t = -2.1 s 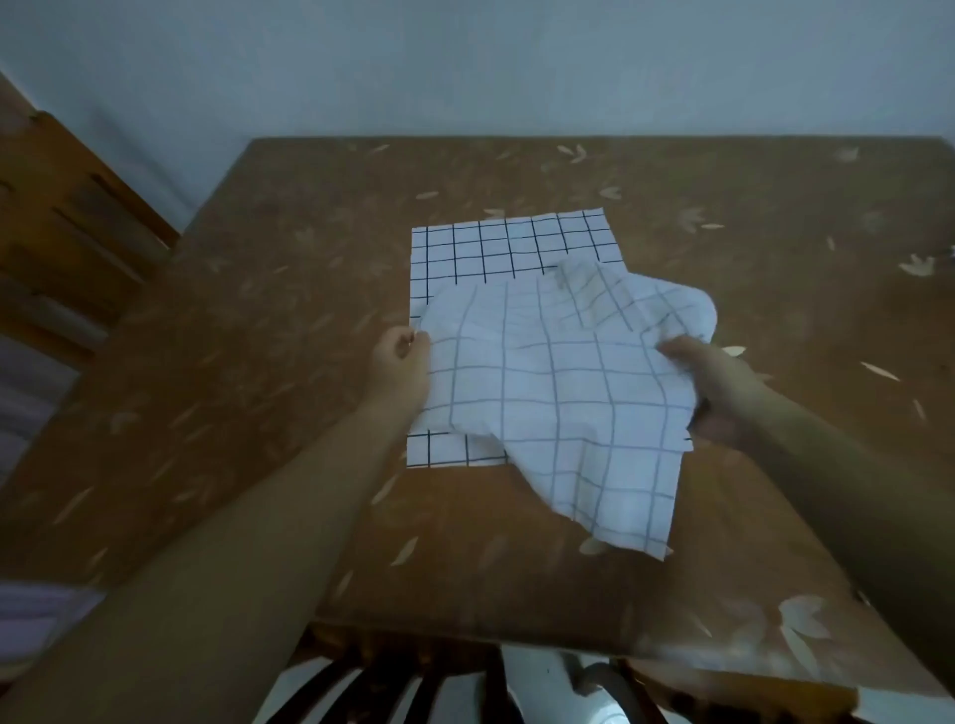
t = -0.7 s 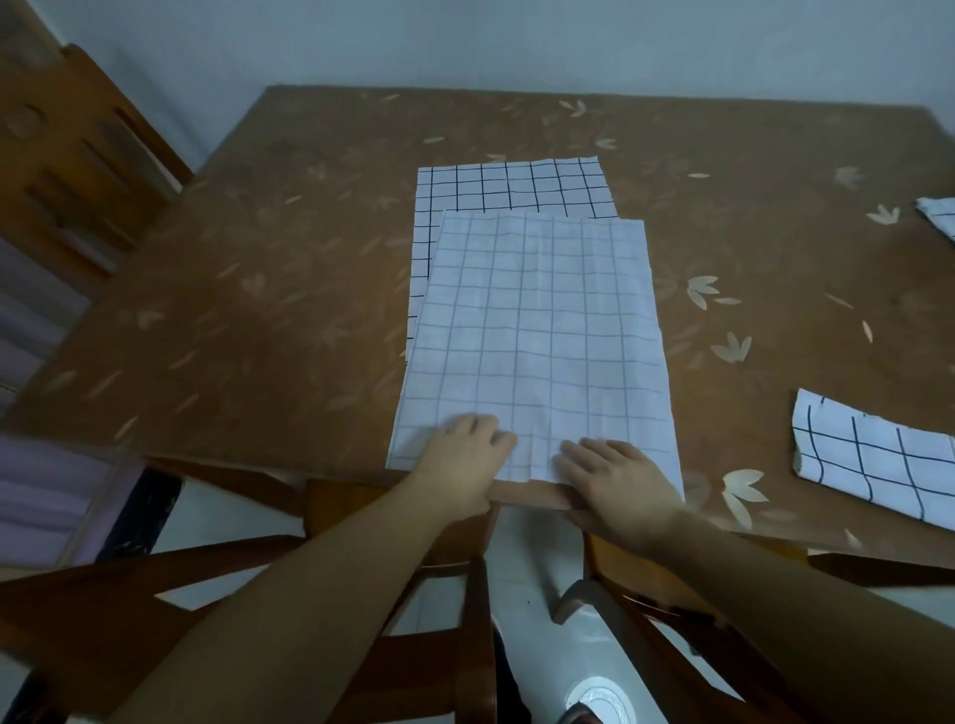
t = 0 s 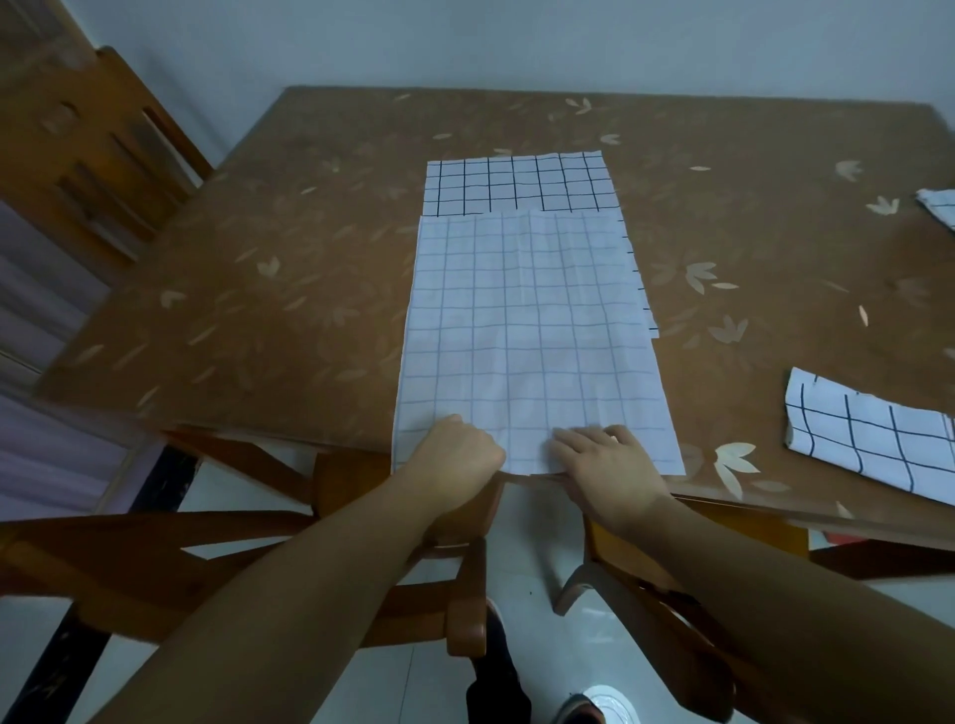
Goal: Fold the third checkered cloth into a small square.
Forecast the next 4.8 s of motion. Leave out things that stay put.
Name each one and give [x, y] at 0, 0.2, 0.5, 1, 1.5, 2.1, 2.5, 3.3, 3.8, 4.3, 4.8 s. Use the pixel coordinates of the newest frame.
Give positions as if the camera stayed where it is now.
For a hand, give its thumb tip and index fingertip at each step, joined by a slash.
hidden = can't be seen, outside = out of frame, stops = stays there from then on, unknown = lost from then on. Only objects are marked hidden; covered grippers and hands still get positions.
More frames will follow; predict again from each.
white checkered cloth: [530, 337] [529, 337] [522, 316] [519, 283] [567, 380] [565, 348] [556, 340] [553, 327] stops
left hand: [469, 446]/[472, 466] [488, 445]/[483, 456] [506, 417]/[495, 413] [434, 351]/[415, 363] [431, 396]/[409, 391] [449, 311]/[445, 313] [453, 286]/[442, 293] [546, 328]/[542, 300] [537, 343]/[536, 311] [504, 405]/[512, 386] [473, 395]/[473, 396]
right hand: [558, 470]/[542, 437] [554, 471]/[544, 446] [568, 419]/[579, 433] [620, 362]/[617, 368] [670, 393]/[680, 400] [677, 315]/[679, 328] [658, 282]/[652, 291] [551, 331]/[547, 322] [564, 365]/[574, 334] [610, 396]/[607, 390] [647, 393]/[644, 391]

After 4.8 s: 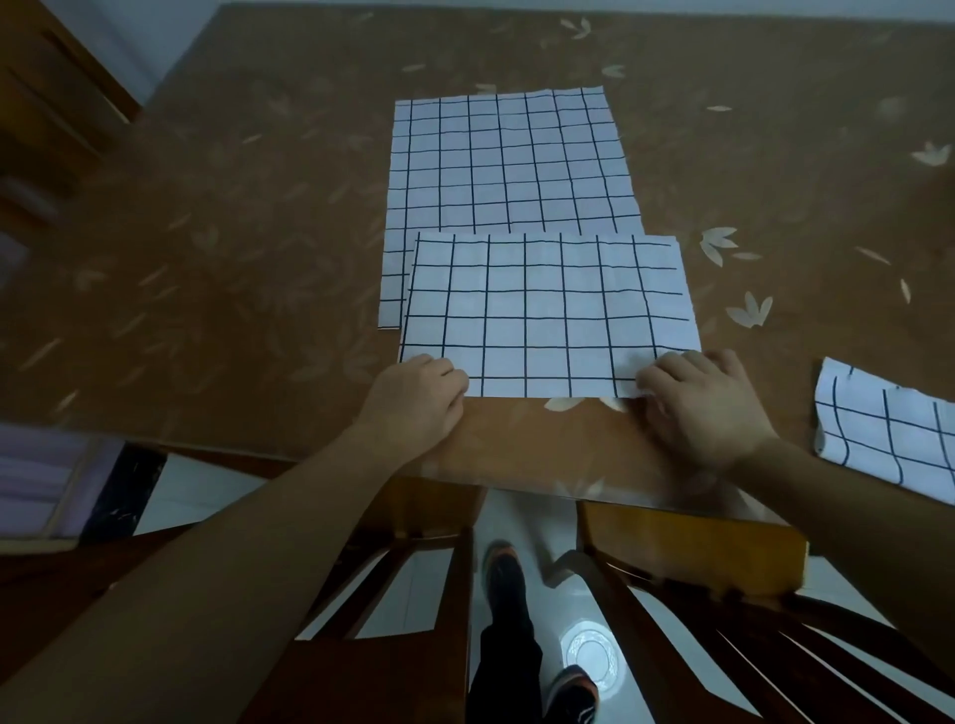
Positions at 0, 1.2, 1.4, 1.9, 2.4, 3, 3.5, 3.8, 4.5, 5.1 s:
white checkered cloth: [546, 315] [535, 312] [536, 308] [535, 318] [535, 309] [528, 310] [477, 320] [485, 313] [482, 301] [545, 264]
left hand: [452, 395]/[453, 397] [475, 314]/[469, 268] [522, 321]/[526, 278] [542, 346]/[546, 306] [551, 384]/[539, 381] [528, 378]/[521, 380] [498, 374]/[492, 362] [466, 339]/[428, 369] [408, 292]/[416, 305] [447, 217]/[453, 218]
right hand: [657, 394]/[653, 389] [587, 310]/[599, 273] [559, 285]/[570, 247] [548, 273]/[552, 241] [563, 300]/[568, 276] [599, 383]/[602, 380] [590, 331]/[619, 341] [592, 347]/[596, 329] [554, 269]/[576, 281] [669, 192]/[697, 122]

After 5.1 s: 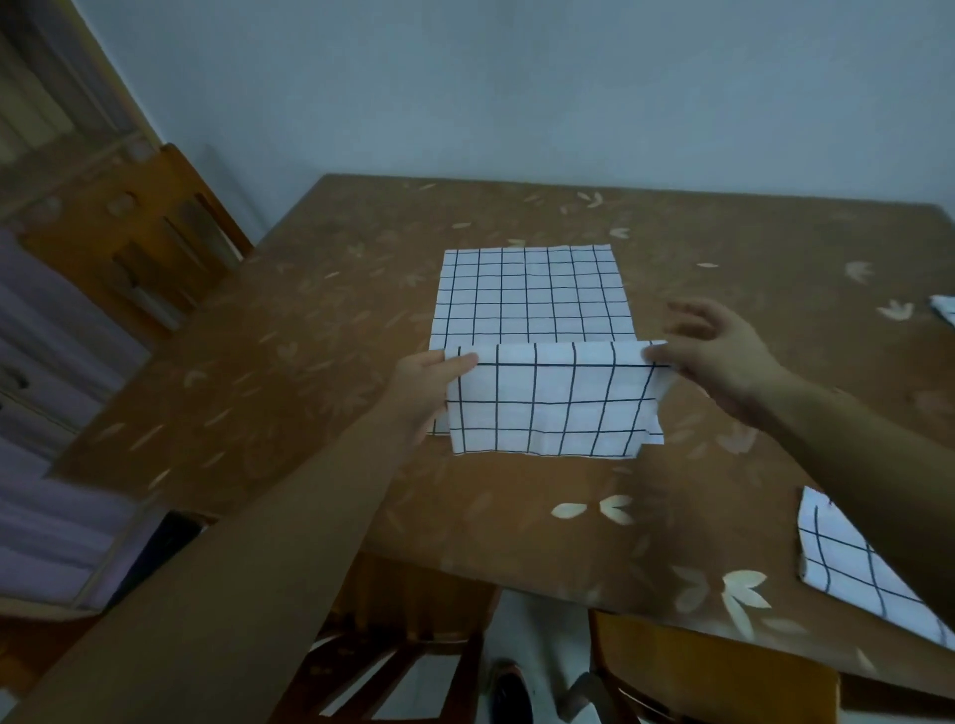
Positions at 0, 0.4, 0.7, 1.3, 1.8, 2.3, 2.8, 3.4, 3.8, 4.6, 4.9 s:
white checkered cloth: [549, 397] [571, 392] [566, 397] [573, 415] [575, 406] [601, 367] [608, 381] [610, 378] [562, 379] [569, 436] [569, 436]
left hand: [477, 360]/[481, 362] [487, 353]/[473, 353] [527, 341]/[517, 341] [537, 378]/[509, 377] [539, 327]/[504, 326] [586, 310]/[592, 320] [597, 282]/[592, 302] [558, 296]/[539, 313] [501, 300]/[492, 318] [561, 435]/[562, 398] [566, 444]/[561, 402]
right hand: [641, 352]/[662, 303] [689, 364]/[678, 365] [644, 399]/[644, 372] [595, 353]/[613, 372] [643, 333]/[637, 322] [614, 310]/[620, 305] [623, 324]/[660, 333] [695, 259]/[665, 285] [621, 363]/[610, 374] [584, 434]/[590, 402] [592, 415]/[608, 384]

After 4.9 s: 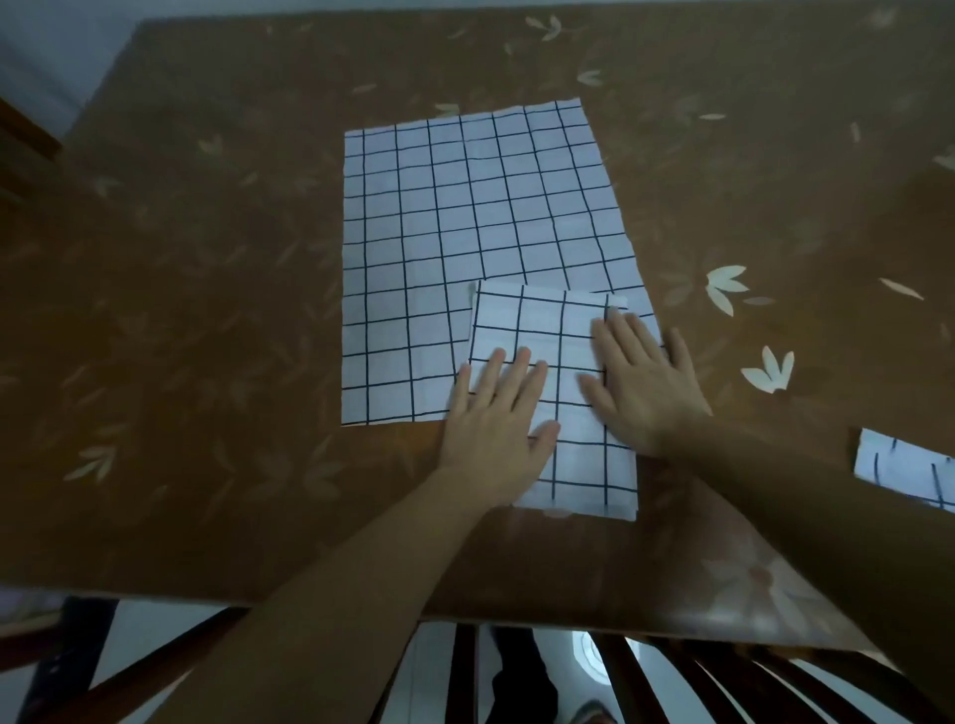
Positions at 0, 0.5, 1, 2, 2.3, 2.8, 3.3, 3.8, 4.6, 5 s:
white checkered cloth: [552, 400] [552, 400] [552, 400] [552, 400] [557, 394] [674, 366] [688, 382] [680, 413] [650, 465] [635, 431]
left hand: [553, 415]/[539, 353] [554, 415]/[539, 354] [565, 343]/[563, 292] [533, 396]/[530, 345] [523, 387]/[509, 333] [547, 290]/[547, 327] [617, 334]/[579, 305] [579, 387]/[584, 324] [618, 372]/[637, 376] [621, 334]/[622, 328]
right hand: [583, 368]/[599, 317] [578, 424]/[591, 361] [579, 356]/[590, 303] [612, 386]/[647, 337] [610, 386]/[599, 335] [723, 288]/[705, 259] [817, 319]/[796, 306] [812, 384]/[796, 362] [776, 372]/[773, 402] [741, 348]/[729, 380]

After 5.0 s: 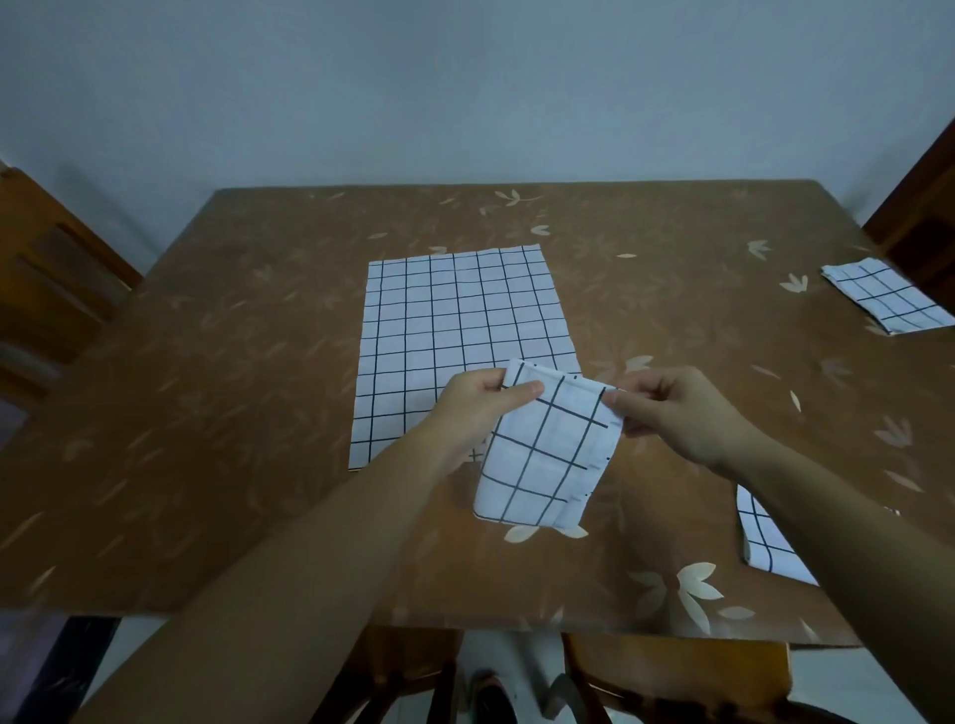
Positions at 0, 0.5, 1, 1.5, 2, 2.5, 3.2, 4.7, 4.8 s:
white checkered cloth: [548, 446] [555, 429] [556, 454] [564, 450] [535, 514] [539, 510] [539, 510] [370, 540] [357, 553]
left hand: [538, 388]/[540, 386] [552, 383]/[550, 380] [573, 403]/[541, 426] [524, 427]/[510, 446] [471, 464]/[468, 453] [549, 534]/[531, 464] [537, 543]/[514, 462] [295, 507]/[274, 475] [284, 496]/[267, 462]
right hand: [605, 393]/[603, 414] [591, 379]/[620, 409] [544, 359]/[568, 395] [587, 348]/[612, 387] [593, 479]/[596, 492] [566, 522]/[574, 469] [558, 512]/[570, 457] [422, 519]/[414, 500] [422, 513]/[424, 499]

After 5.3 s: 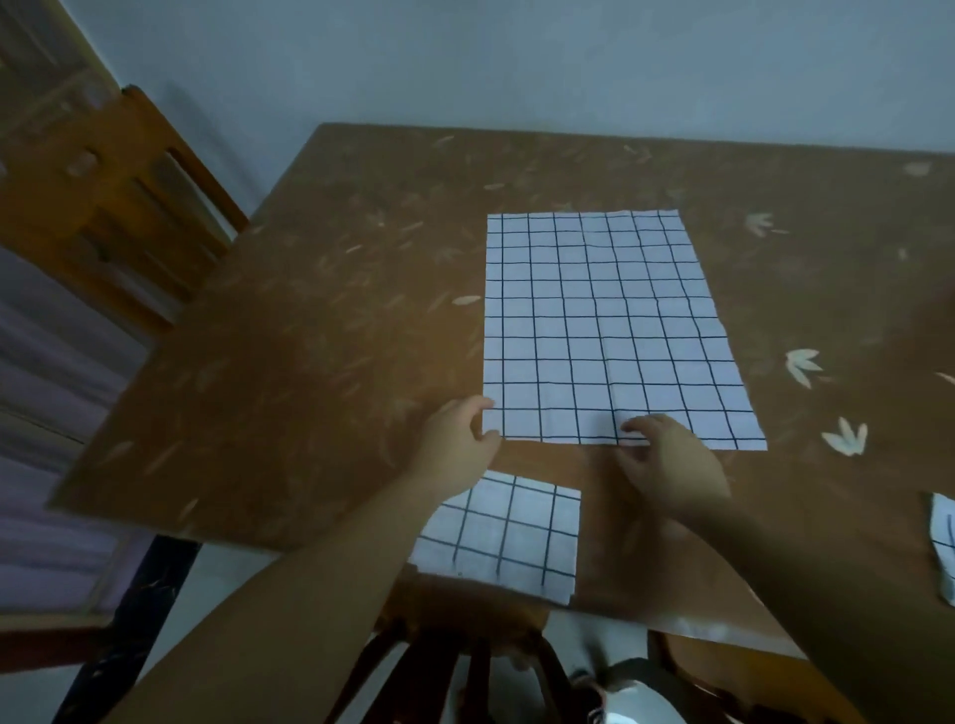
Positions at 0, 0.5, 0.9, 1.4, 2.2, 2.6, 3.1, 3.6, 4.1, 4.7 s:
white checkered cloth: [604, 318] [600, 315] [481, 353] [389, 382] [278, 280] [273, 298] [265, 305] [282, 378] [275, 413] [298, 393]
left hand: [494, 427]/[492, 397] [468, 415]/[469, 386] [316, 369]/[305, 361] [244, 373]/[240, 345] [148, 310]/[155, 243] [176, 283]/[137, 298] [107, 245]/[146, 258] [122, 391]/[142, 382] [130, 445]/[142, 430] [154, 432]/[157, 418]
right hand: [614, 443]/[621, 422] [572, 405]/[570, 410] [353, 398]/[355, 402] [206, 480]/[274, 407] [245, 304]/[253, 315] [201, 307]/[233, 240] [176, 413]/[127, 428] [237, 404]/[259, 388] [273, 491]/[279, 491] [277, 499]/[295, 508]

